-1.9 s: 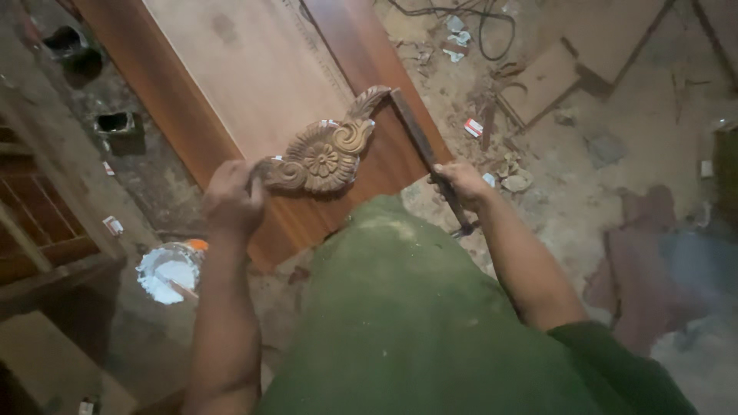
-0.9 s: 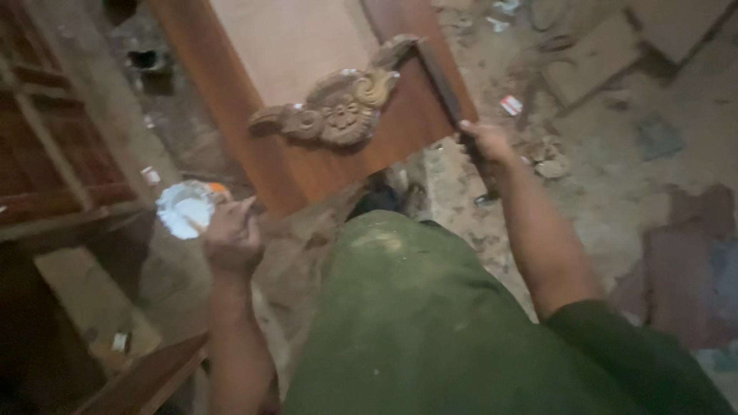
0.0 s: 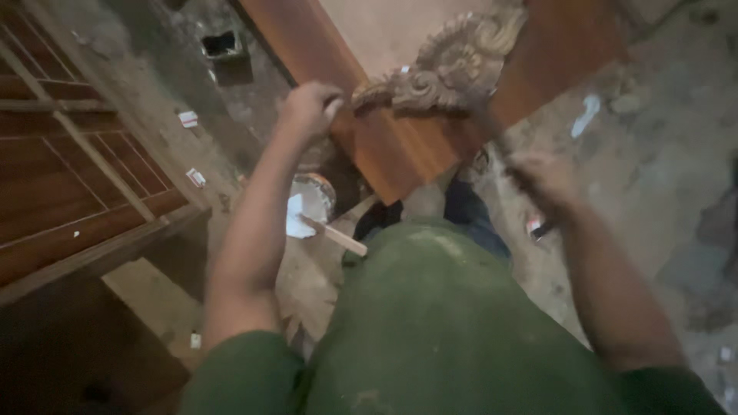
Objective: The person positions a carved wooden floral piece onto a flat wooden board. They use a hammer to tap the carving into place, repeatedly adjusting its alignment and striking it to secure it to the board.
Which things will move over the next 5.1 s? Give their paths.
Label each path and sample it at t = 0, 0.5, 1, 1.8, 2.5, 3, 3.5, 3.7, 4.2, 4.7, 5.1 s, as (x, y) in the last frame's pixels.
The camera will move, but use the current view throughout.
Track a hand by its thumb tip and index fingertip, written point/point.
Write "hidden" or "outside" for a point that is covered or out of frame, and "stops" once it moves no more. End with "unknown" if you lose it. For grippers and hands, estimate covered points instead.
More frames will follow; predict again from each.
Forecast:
claw hammer: (505, 156) (408, 182) (409, 181) (411, 180) (570, 140) (593, 70) (591, 64) (589, 60) (589, 64) (589, 62) (530, 139)
left hand: (338, 102)/(339, 94) (355, 95)/(354, 87) (354, 99)/(355, 88) (356, 100)/(356, 89) (348, 95)/(347, 84) (411, 155)/(405, 136) (484, 175)/(481, 158) (488, 173)/(486, 157) (490, 174)/(490, 158) (476, 184)/(474, 167) (339, 121)/(336, 112)
right hand: (516, 161)/(510, 170) (420, 192)/(419, 200) (417, 190)/(418, 200) (417, 190)/(418, 200) (575, 154)/(562, 163) (606, 77)/(597, 95) (607, 66)/(602, 83) (602, 68)/(594, 86) (602, 68)/(594, 85) (607, 66)/(597, 81) (541, 143)/(533, 154)

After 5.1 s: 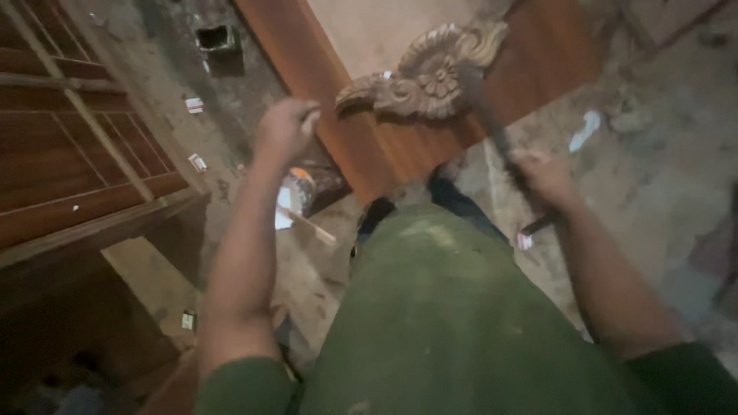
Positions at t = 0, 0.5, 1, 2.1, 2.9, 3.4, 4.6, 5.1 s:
claw hammer: (505, 150) (386, 175) (383, 172) (472, 258) (713, 158) (445, 139) (476, 160) (425, 151)
carved wooden floral piece: (434, 76) (434, 81) (434, 84) (432, 78) (435, 77) (441, 73) (445, 66) (451, 69)
left hand: (316, 116)/(315, 106) (342, 92)/(344, 81) (339, 93)/(344, 82) (310, 86)/(313, 74) (350, 112)/(339, 87) (353, 109)/(342, 88) stops
right hand: (515, 155)/(508, 164) (398, 193)/(397, 197) (394, 190)/(393, 198) (473, 252)/(466, 247) (646, 195)/(683, 177) (474, 195)/(484, 182) (441, 183)/(433, 161) (441, 179)/(424, 161)

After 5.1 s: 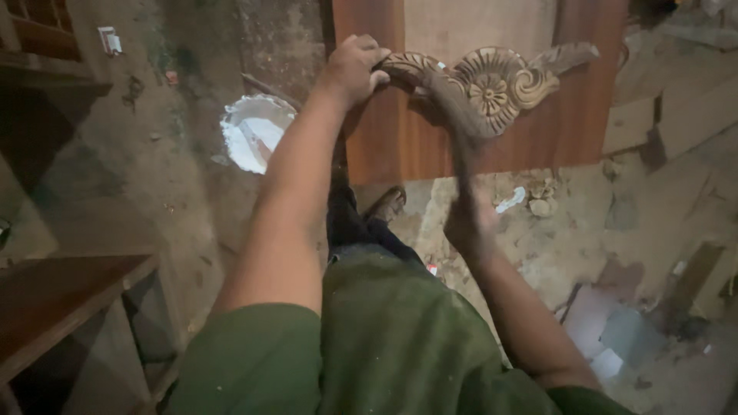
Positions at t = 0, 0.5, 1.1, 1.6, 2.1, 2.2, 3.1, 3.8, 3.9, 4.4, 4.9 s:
claw hammer: (464, 156) (443, 110) (436, 125) (552, 217) (516, 248) (549, 230) (564, 152) (572, 157) (573, 157) (573, 150) (566, 148)
left hand: (383, 77)/(385, 52) (385, 80)/(385, 54) (382, 75)/(382, 50) (556, 259)/(566, 230) (538, 273)/(542, 264) (559, 265)/(578, 258) outside outside outside outside outside
right hand: (460, 190)/(465, 165) (451, 182)/(461, 148) (453, 184)/(460, 155) (527, 260)/(528, 251) (519, 273)/(532, 251) (530, 255)/(533, 244) (569, 177)/(555, 184) (575, 176)/(564, 181) (575, 174)/(564, 179) (577, 168)/(567, 174) (570, 164)/(559, 169)

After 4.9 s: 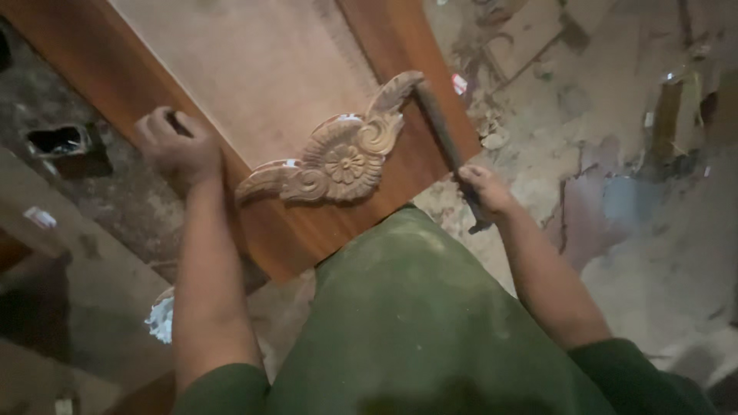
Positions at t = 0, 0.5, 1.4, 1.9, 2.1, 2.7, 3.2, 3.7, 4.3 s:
claw hammer: (451, 156) (450, 157) (326, 258) (301, 262) (300, 258) (311, 255) (475, 289) (567, 219) (491, 196)
left hand: (179, 120)/(168, 115) (259, 277)/(256, 268) outside (78, 412)/(70, 407) (74, 410)/(64, 404) (127, 394)/(120, 389) (291, 360)/(295, 355) (329, 300)/(314, 296) (301, 216)/(296, 207)
right hand: (460, 170)/(455, 175) (456, 163)/(451, 170) (337, 272)/(333, 272) (308, 270)/(302, 277) (309, 267)/(305, 273) (321, 277)/(320, 274) (453, 296)/(444, 281) (579, 207)/(546, 198) (487, 218)/(488, 220)

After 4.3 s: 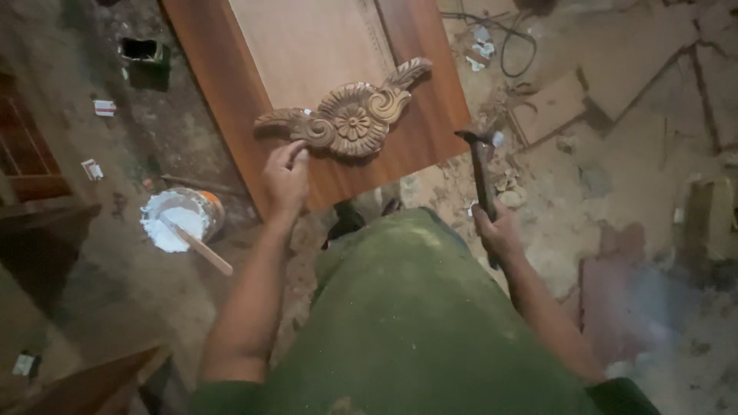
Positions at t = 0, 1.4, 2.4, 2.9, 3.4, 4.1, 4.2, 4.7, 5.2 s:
claw hammer: (483, 190) (419, 179) (463, 189) (438, 194) (485, 190) (410, 172) (426, 184) (465, 222) (374, 180)
left hand: (301, 152)/(300, 143) (361, 152)/(357, 138) (356, 134)/(327, 103) (354, 134)/(327, 104) (356, 132)/(328, 98) (355, 137)/(330, 106) (356, 137)/(330, 105) (357, 137)/(331, 106) (340, 174)/(349, 156)
right hand: (476, 210)/(479, 217) (443, 209)/(450, 201) (462, 219)/(465, 224) (450, 221)/(455, 215) (458, 215)/(458, 206) (445, 207)/(455, 204) (447, 211)/(455, 207) (446, 216)/(450, 209) (416, 218)/(415, 191)

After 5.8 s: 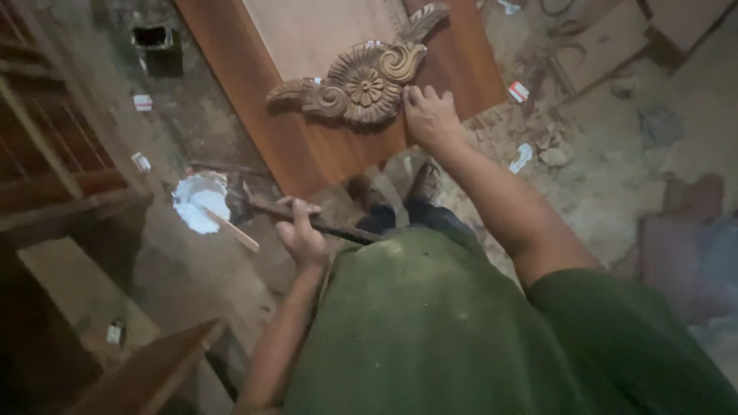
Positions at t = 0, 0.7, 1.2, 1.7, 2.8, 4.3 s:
claw hammer: (302, 219) (288, 205) (269, 197) (316, 202) (376, 176) (353, 206)
left hand: (296, 203)/(295, 199) (279, 186)/(280, 178) (272, 182)/(288, 187) (315, 191)/(307, 186) (372, 164)/(367, 162) (347, 196)/(339, 193)
right hand: (414, 117)/(409, 90) (385, 155)/(381, 135) (517, 125)/(519, 88) (462, 99)/(465, 96) (447, 57)/(431, 53) (407, 47)/(366, 43)

